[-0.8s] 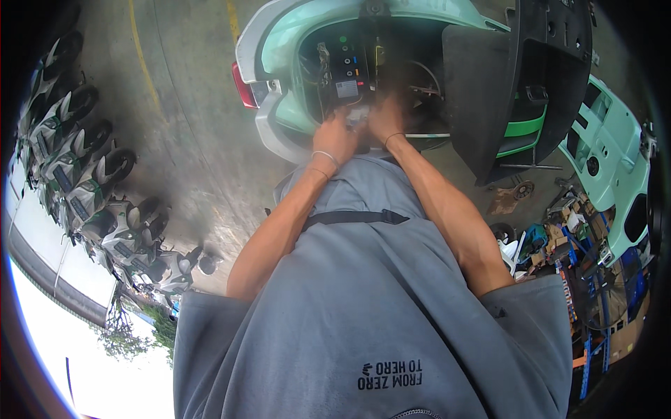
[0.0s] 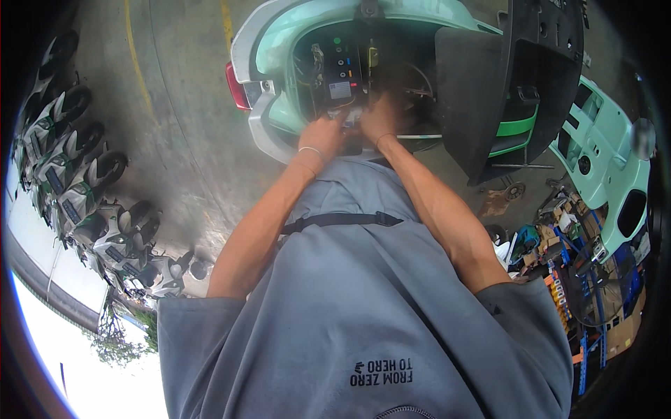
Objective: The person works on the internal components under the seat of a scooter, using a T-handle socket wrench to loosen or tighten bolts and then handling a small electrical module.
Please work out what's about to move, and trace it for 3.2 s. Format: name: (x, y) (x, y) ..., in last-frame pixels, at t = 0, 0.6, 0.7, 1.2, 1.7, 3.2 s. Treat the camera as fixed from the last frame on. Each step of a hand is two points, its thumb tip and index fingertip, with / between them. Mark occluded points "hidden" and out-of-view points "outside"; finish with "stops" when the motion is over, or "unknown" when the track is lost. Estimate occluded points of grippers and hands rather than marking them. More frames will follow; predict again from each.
right hand: (366, 111)/(380, 97) (366, 112)/(380, 98) (366, 112)/(380, 98) (375, 107)/(380, 95) (374, 115)/(371, 107) (364, 121)/(369, 114)

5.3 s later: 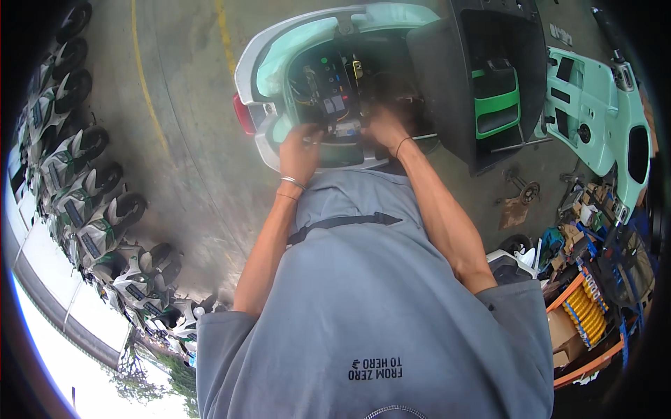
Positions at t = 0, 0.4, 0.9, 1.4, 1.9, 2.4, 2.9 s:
thin grey cable: hidden hidden hidden hidden hidden (322, 61) (330, 74)
left hand: (322, 135)/(317, 128) (293, 129)/(288, 116) (281, 112)/(280, 102) (268, 111)/(271, 102) (266, 104)/(270, 98) (271, 96)/(275, 94) (311, 83)/(304, 64)
right hand: (366, 130)/(370, 113) (327, 105)/(343, 84) (334, 100)/(340, 85) (307, 82)/(314, 76) (307, 86)/(308, 79) (345, 70)/(344, 65) (346, 100)/(346, 92)

